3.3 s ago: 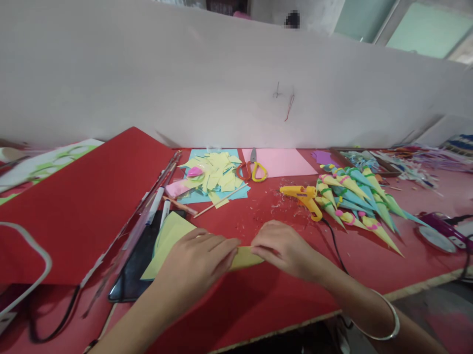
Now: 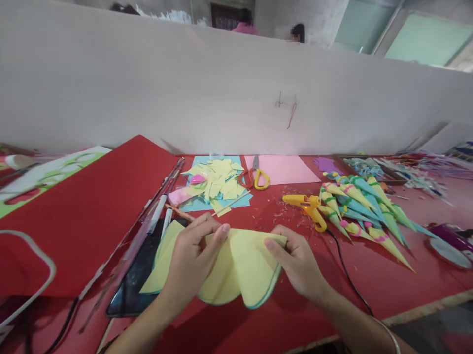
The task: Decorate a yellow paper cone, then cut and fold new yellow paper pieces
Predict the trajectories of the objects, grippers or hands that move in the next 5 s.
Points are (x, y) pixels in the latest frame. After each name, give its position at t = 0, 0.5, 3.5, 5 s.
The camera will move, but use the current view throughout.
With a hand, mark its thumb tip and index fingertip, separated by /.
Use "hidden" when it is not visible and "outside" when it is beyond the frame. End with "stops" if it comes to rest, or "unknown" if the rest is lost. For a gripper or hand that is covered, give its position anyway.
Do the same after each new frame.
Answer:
yellow paper sector piece: (255, 264) (260, 258) (267, 252) (248, 281)
yellow paper sector piece: (219, 273) (217, 282) hidden (224, 214)
stack of yellow paper sectors: (163, 256) (163, 256) hidden (222, 221)
left hand: (224, 223)/(218, 249) (222, 241)/(203, 263) unknown
right hand: (264, 239)/(273, 254) (273, 230)/(283, 246) (281, 237)/(277, 238) (268, 300)/(264, 296)

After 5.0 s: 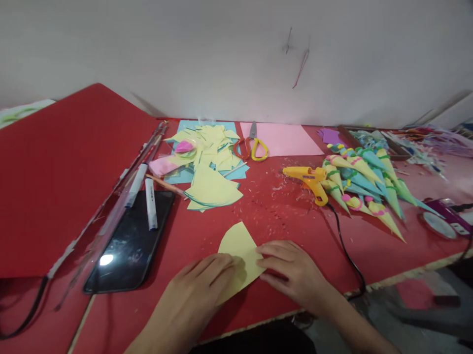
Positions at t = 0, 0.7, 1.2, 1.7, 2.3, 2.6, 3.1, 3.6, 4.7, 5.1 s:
yellow paper sector piece: (239, 256) (236, 257) (238, 267) (239, 254) (239, 253) (239, 253) stops
left hand: (221, 273)/(241, 268) (218, 249)/(214, 225) (229, 312)/(241, 276) (232, 275)/(234, 275) (234, 271)/(230, 274) (234, 271)/(231, 271) (230, 266)/(223, 268) (231, 266)/(216, 274) (226, 265)/(218, 270) (212, 276)/(234, 258)
right hand: (260, 273)/(256, 268) (260, 271)/(252, 251) (259, 273)/(255, 270) (264, 263)/(264, 268) (273, 252)/(266, 256) (264, 262)/(260, 260) (257, 256)/(262, 264) (257, 255)/(262, 262) (265, 276)/(248, 271) (255, 288)/(239, 277)

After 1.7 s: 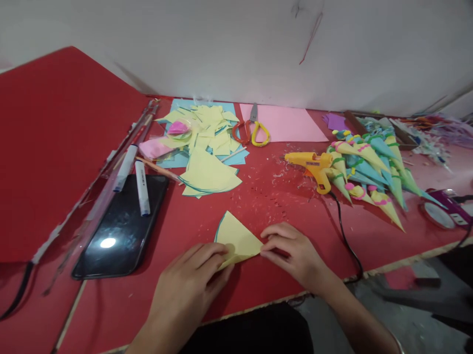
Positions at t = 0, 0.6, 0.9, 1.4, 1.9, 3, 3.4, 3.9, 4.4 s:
left hand: (229, 262)/(230, 262) (231, 259)/(227, 261) (231, 259)/(228, 257) (227, 253)/(220, 254) (228, 253)/(213, 260) (222, 252)/(214, 256) (209, 263)/(231, 245) (191, 272)/(224, 266) (192, 290)/(221, 275)
right hand: (262, 250)/(262, 255) (271, 239)/(264, 243) (262, 250)/(258, 247) (254, 244)/(259, 251) (254, 242)/(259, 249) (262, 263)/(245, 258) (252, 274)/(236, 263) (256, 276)/(242, 260) (272, 258)/(259, 253)

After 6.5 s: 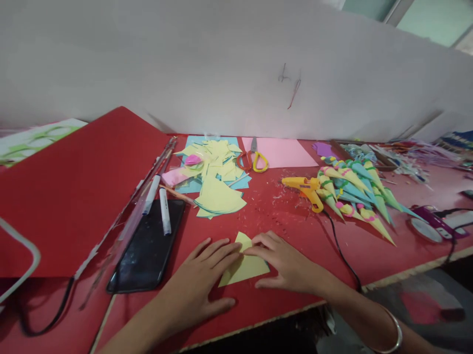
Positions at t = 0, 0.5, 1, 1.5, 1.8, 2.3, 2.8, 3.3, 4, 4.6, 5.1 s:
yellow paper sector piece: (244, 262) (244, 259) (244, 262) (247, 261) (249, 259) (249, 258) (246, 261) (248, 257) (248, 258) (250, 254) (250, 248)
left hand: (231, 296)/(245, 253) (233, 276)/(246, 243) (234, 267)/(245, 257) (246, 287)/(244, 272) (240, 277)/(241, 275) (231, 278)/(242, 270) (220, 282)/(245, 262) (221, 308)/(246, 281) (206, 337)/(234, 285) (213, 329)/(239, 280) (219, 319)/(240, 277)
right hand: (253, 290)/(241, 256) (257, 293)/(242, 255) (257, 268)/(254, 269) (248, 270)/(257, 266) (248, 266)/(256, 263) (246, 261)/(256, 260) (247, 258)/(256, 255) (247, 257)/(255, 247) (245, 269)/(253, 245) (269, 261)/(253, 251) (261, 273)/(250, 262)

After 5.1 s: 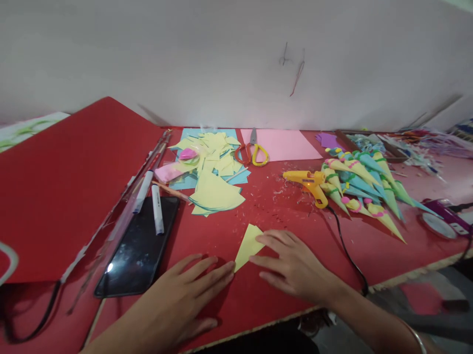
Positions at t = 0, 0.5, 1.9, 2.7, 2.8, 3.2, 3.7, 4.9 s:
yellow paper sector piece: (248, 247) (252, 246) (247, 254) (253, 269) (256, 267) (253, 246) (249, 240) (247, 237)
yellow hot glue gun: (309, 182) (309, 182) (309, 182) (309, 182) (309, 182) (309, 182) (318, 156) (311, 170)
left hand: (215, 321)/(238, 278) (225, 297)/(242, 275) (238, 283)/(233, 284) (249, 288)/(257, 247) (249, 294)/(258, 253) (244, 279)/(253, 236) (238, 258)/(250, 229) (254, 216)/(251, 196)
right hand: (260, 274)/(248, 262) (263, 252)/(249, 246) (257, 264)/(244, 255) (264, 251)/(257, 255) (268, 252)/(261, 257) (324, 190)/(325, 177) (320, 170)/(315, 168) (296, 190)/(302, 187)

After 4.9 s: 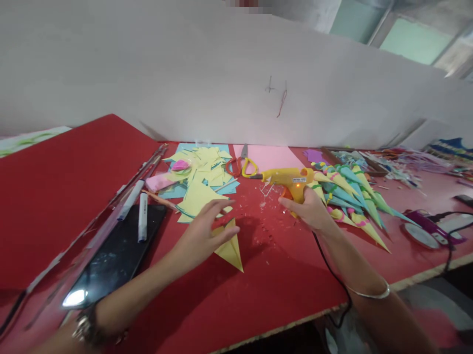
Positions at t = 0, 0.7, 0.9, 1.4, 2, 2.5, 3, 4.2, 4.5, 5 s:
yellow hot glue gun: (291, 180) (311, 168) (321, 165) (316, 167) (308, 171) (280, 205) (264, 232) (264, 234) (264, 233) (266, 227)
left hand: (237, 224)/(237, 205) (228, 178)/(226, 185) (226, 173)/(223, 171) (194, 144)/(189, 140) (209, 170)/(209, 173) (222, 268)/(239, 255) (220, 255)/(235, 254) stops
right hand: (278, 198)/(285, 196) (296, 179)/(302, 183) (305, 174)/(310, 180) (303, 176)/(307, 181) (293, 184)/(301, 185) (283, 219)/(287, 211) (277, 240)/(280, 238) (280, 240)/(281, 237) (280, 239)/(283, 237) (281, 233)/(285, 234)

